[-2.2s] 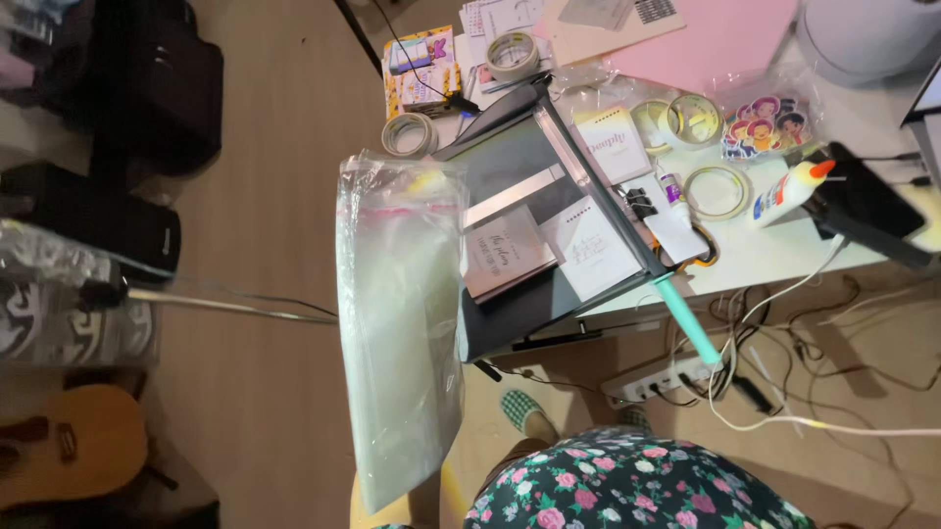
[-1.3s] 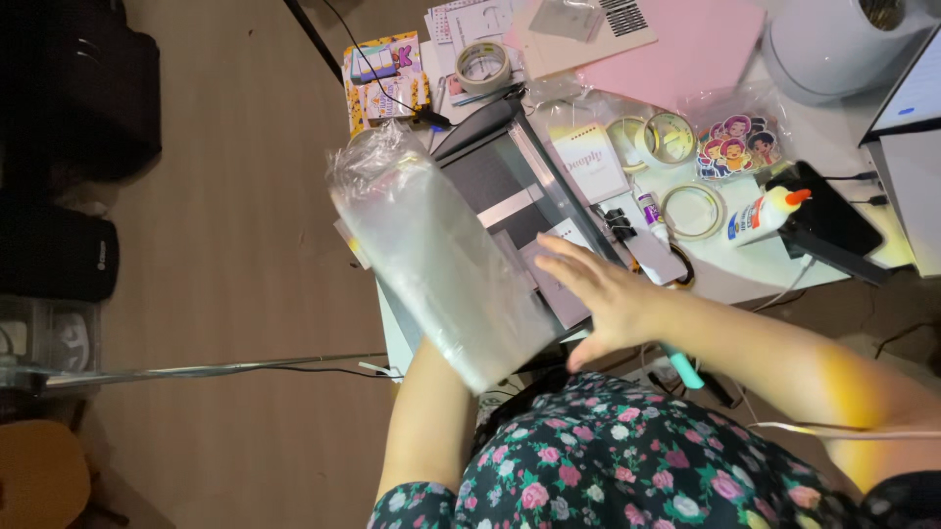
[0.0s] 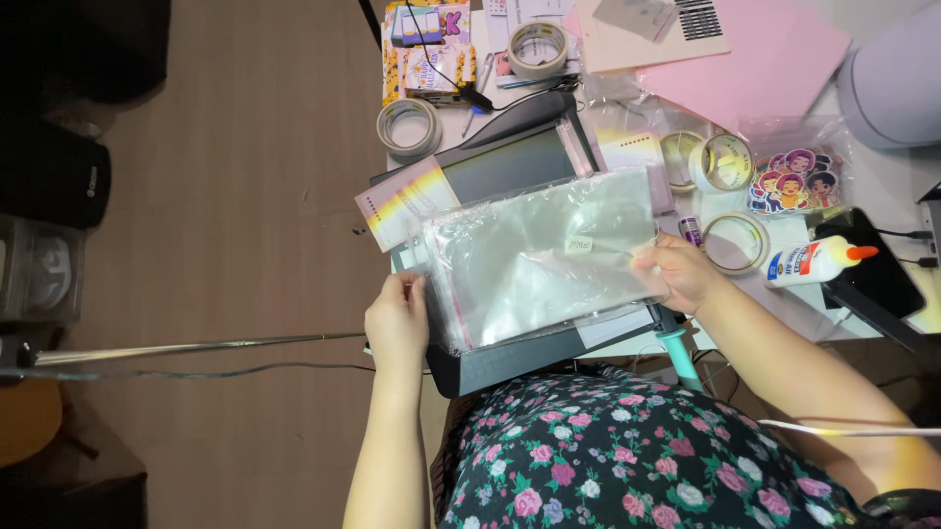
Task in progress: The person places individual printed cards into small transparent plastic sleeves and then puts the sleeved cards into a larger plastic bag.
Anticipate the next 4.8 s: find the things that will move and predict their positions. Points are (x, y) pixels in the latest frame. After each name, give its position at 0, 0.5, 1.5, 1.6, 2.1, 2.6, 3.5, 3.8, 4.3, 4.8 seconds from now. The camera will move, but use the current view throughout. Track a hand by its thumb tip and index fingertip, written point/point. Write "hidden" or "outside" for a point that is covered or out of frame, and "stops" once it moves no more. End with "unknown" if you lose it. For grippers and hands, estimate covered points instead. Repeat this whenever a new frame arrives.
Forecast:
pack of clear plastic sleeves: (541, 260) (551, 256) (689, 96) (678, 94) (667, 112) stops
single clear plastic sleeve: hidden hidden (459, 236) (465, 235) (506, 323) (558, 249) (613, 172) (611, 171) (613, 177) (623, 185)
stack of cards with 'the plans I have for you' on top: (503, 290) (503, 290) (503, 290) (503, 290) (503, 290) (503, 290) (520, 291) (518, 298) (513, 299) (496, 207)
left hand: (421, 282)/(417, 286) (388, 272)/(395, 279) (388, 286)/(395, 290) (399, 293)/(408, 299) (438, 304)/(443, 319) (468, 246)/(474, 244) (522, 313)/(477, 263) (524, 311)/(477, 265) (519, 303)/(491, 289) (488, 202)/(473, 205)
right hand: (641, 265)/(629, 245) (654, 259)/(643, 241) (724, 160)/(726, 148) (723, 159)/(725, 144) (607, 220)/(620, 168) (647, 210)/(638, 199) (675, 219)/(677, 212) (675, 219)/(675, 214) (676, 219)/(677, 213) (698, 209)/(699, 204)

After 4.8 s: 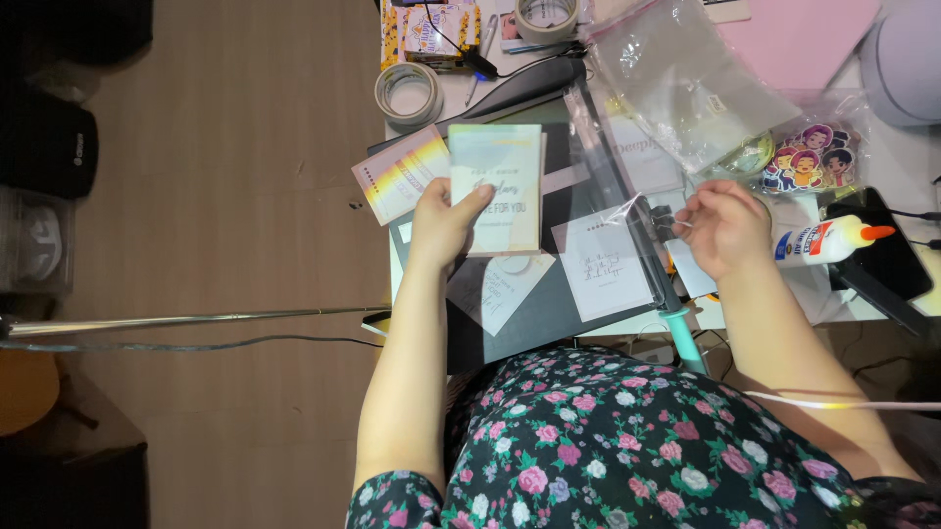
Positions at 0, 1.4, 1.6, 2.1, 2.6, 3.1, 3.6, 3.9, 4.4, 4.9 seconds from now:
single clear plastic sleeve: (625, 169) (633, 170) (631, 177) (641, 195) (645, 194) (637, 178) (632, 182) (640, 175) (624, 159) (517, 201)
stack of cards with 'the plans I have for you' on top: (496, 188) (488, 147) stops
white card with clock picture: (497, 287) (495, 273) (496, 275) (538, 299) (401, 343) stops
white card with script lettering: (604, 266) (604, 266) (604, 266) (604, 266) (604, 266) (595, 302) (591, 306) (493, 227) (397, 238) (368, 235)
left hand: (486, 183)/(470, 186) (488, 307)/(448, 265) (488, 307)/(452, 266) (503, 265)/(488, 249) (543, 274)/(527, 234) (583, 249)/(582, 222) (592, 261)/(589, 249) (460, 221)/(461, 212) (371, 245)/(359, 240) (464, 252)/(477, 232)
right hand: (701, 195)/(701, 190) (712, 200)/(717, 191) (703, 202)/(707, 193) (728, 214)/(729, 203) (730, 219)/(729, 210) (724, 209)/(727, 201) (711, 201)/(712, 197) (718, 198)/(721, 189) (694, 198)/(696, 186) (577, 266)/(579, 252)

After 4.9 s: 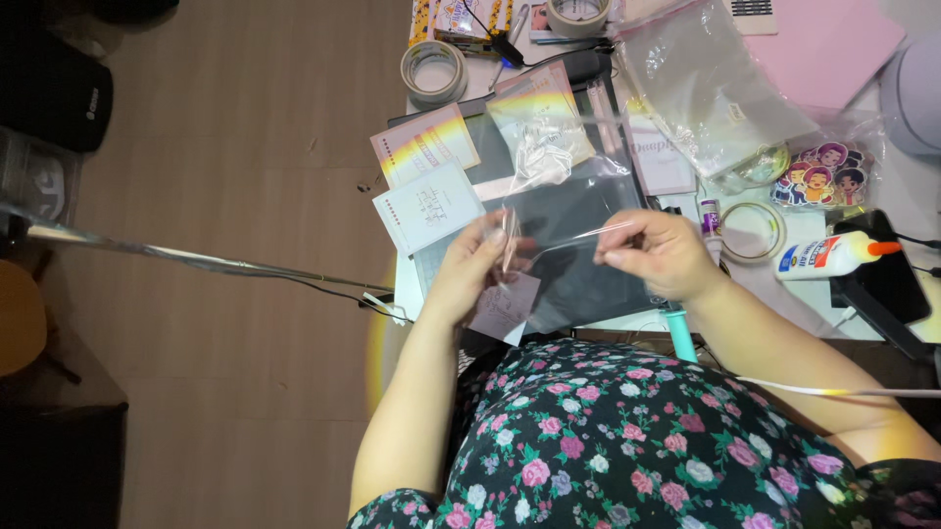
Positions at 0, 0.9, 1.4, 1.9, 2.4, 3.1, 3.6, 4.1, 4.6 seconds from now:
single clear plastic sleeve: (559, 179) (474, 169) (534, 182) (522, 236) stops
left hand: (494, 231)/(505, 214) (410, 237)/(401, 204) (486, 256)/(502, 241) (541, 294)/(548, 275) (572, 273)/(574, 243) (610, 269)/(611, 245) (572, 230)/(594, 247) (584, 237)/(581, 246) (536, 211)/(552, 251)
right hand: (606, 254)/(610, 239) (497, 283)/(505, 218) (529, 262)/(538, 254) (620, 222)/(613, 216) (633, 220)/(653, 178) (599, 252)/(589, 249) (572, 245)/(594, 251) (590, 243)/(618, 258) (593, 229)/(581, 236)

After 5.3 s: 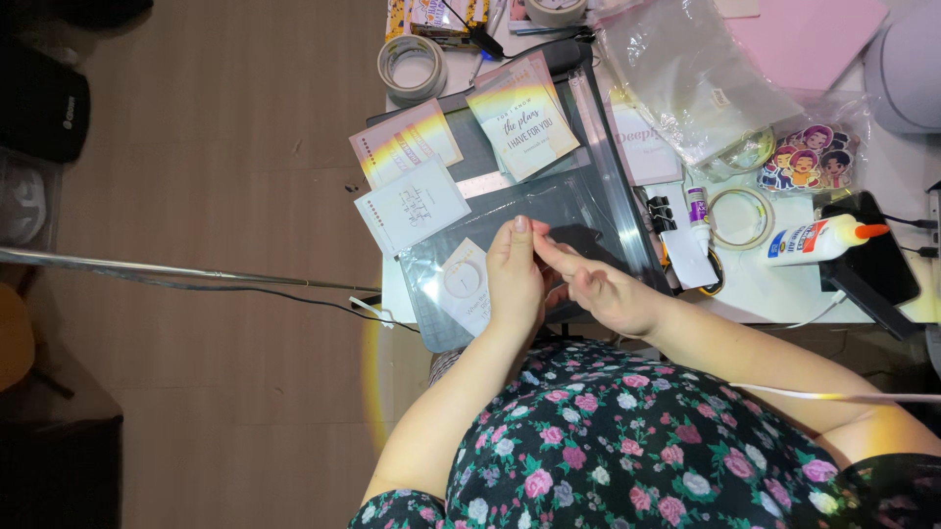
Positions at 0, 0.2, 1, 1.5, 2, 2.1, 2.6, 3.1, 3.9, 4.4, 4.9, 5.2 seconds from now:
single clear plastic sleeve: (509, 244) (509, 244) (509, 244) (509, 244) (509, 244) (509, 244) (509, 244) (513, 238) (549, 228) (508, 251) (512, 252) (529, 245)
white card with clock picture: (469, 288) (469, 288) (469, 288) (469, 288) (469, 288) (469, 288) (479, 289) (498, 271) (594, 226) (641, 202) (646, 213) (666, 196)
left hand: (523, 217)/(548, 229) (521, 206)/(549, 227) (519, 228)/(552, 231) (545, 236)/(577, 220) (540, 246)/(587, 227) (543, 267)/(575, 234) (491, 325)/(502, 303) (442, 275)/(447, 265) (477, 281)/(496, 256) (539, 308)/(521, 270) (588, 278)/(585, 238) (558, 250)/(559, 213)
right hand: (582, 260)/(531, 234) (601, 257)/(529, 239) (617, 245)/(522, 257) (634, 278)/(546, 256) (545, 293)/(551, 287) (553, 286)/(571, 282) (596, 218)/(609, 225) (634, 178)/(623, 183) (644, 220)/(640, 210) (686, 208)/(675, 196) (670, 210)/(683, 201) (694, 200)/(714, 173)

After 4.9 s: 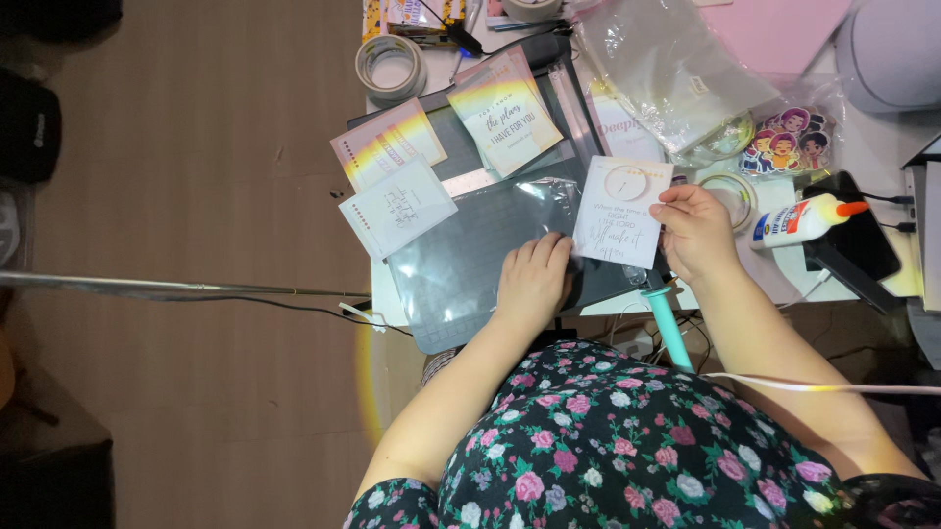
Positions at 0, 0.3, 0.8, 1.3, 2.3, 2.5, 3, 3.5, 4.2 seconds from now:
single clear plastic sleeve: (493, 257) (506, 251) (496, 230) (530, 279) (544, 247) (546, 248) (562, 252) (559, 258) (533, 247)
white card with clock picture: (622, 212) (638, 196) (649, 185) (670, 90) (613, 148) (607, 147) (599, 183) (601, 222) (560, 231)
left hand: (571, 278)/(565, 238) (538, 252)/(536, 216) (499, 235)/(483, 203) (524, 253)/(532, 251) (505, 182)/(501, 186) (513, 188)/(506, 189) (517, 187)/(512, 185) (530, 176)/(519, 173) (648, 304)/(632, 220)
right hand: (647, 206)/(658, 197) (669, 196)/(687, 168) (699, 179)/(715, 121) (721, 101)/(776, 6) (654, 147)/(658, 92) (653, 139)/(654, 88) (648, 166)/(648, 107) (644, 204)/(640, 142) (603, 225)/(605, 212)

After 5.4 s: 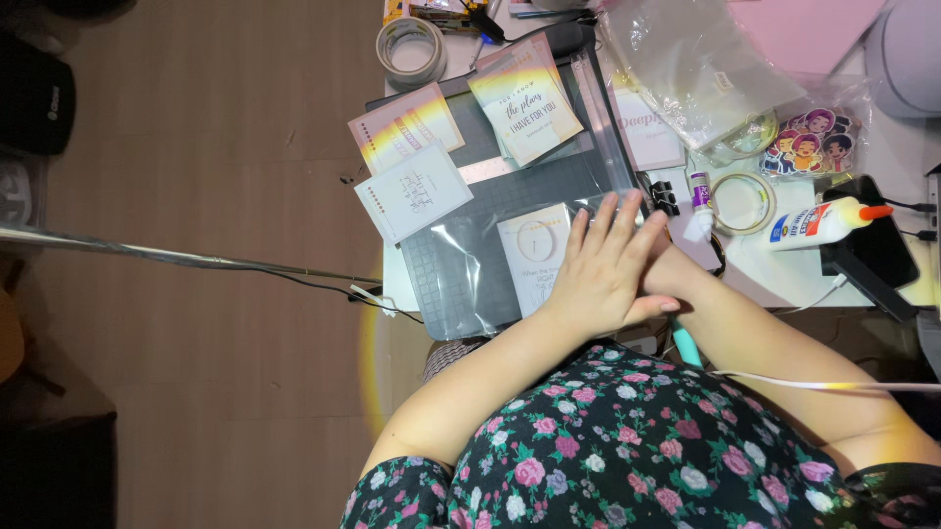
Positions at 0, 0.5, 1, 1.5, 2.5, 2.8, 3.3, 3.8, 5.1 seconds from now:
single clear plastic sleeve: (537, 267) (575, 240) (575, 228) (567, 101) (544, 247) (525, 244) (524, 253) (524, 253) (549, 230)
white card with clock picture: (541, 262) (569, 225) hidden hidden (492, 271) (483, 274) (471, 265) (475, 265) (493, 296)
left hand: (678, 307)/(659, 213) (507, 233)/(477, 198) (545, 220)/(535, 186) (494, 173)/(473, 142) (479, 271)/(469, 251) (468, 277)/(437, 245) (523, 281)/(500, 238) (448, 282)/(420, 251) (506, 235)/(500, 231)
right hand: (646, 192)/(582, 224) (619, 205)/(598, 212) (670, 144)/(613, 188) (620, 176)/(621, 167) (631, 239)/(647, 183) (599, 254)/(592, 214) (533, 282)/(516, 247) (533, 289)/(527, 238) (595, 236)/(596, 207)

